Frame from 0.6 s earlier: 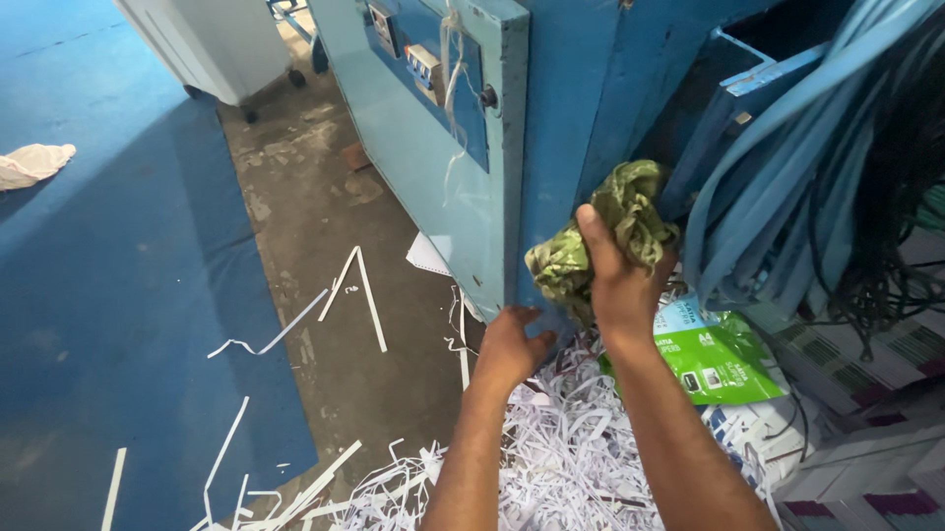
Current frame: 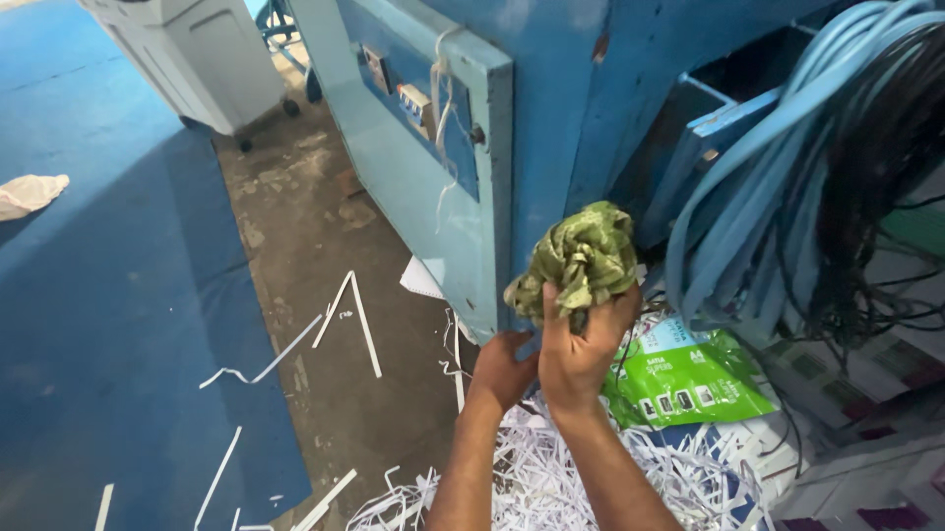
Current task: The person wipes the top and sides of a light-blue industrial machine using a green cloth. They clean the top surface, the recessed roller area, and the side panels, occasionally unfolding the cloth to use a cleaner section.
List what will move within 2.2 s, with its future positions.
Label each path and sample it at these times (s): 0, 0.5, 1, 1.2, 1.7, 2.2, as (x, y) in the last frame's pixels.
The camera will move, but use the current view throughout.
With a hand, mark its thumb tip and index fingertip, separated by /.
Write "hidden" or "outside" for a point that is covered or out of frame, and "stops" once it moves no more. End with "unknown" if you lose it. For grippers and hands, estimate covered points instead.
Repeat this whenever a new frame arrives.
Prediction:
green patterned cloth: (582, 260) (582, 221) (595, 141) (604, 96) (599, 67) (594, 80)
left hand: (541, 353)/(528, 333) (546, 347)/(541, 330) (544, 348)/(539, 332) (534, 348)/(533, 329) (531, 352)/(525, 328) (537, 326)/(536, 319)
right hand: (547, 289)/(579, 260) (566, 256)/(575, 218) (558, 189)/(594, 137) (562, 156)/(592, 100) (552, 137)/(600, 66) (556, 156)/(608, 83)

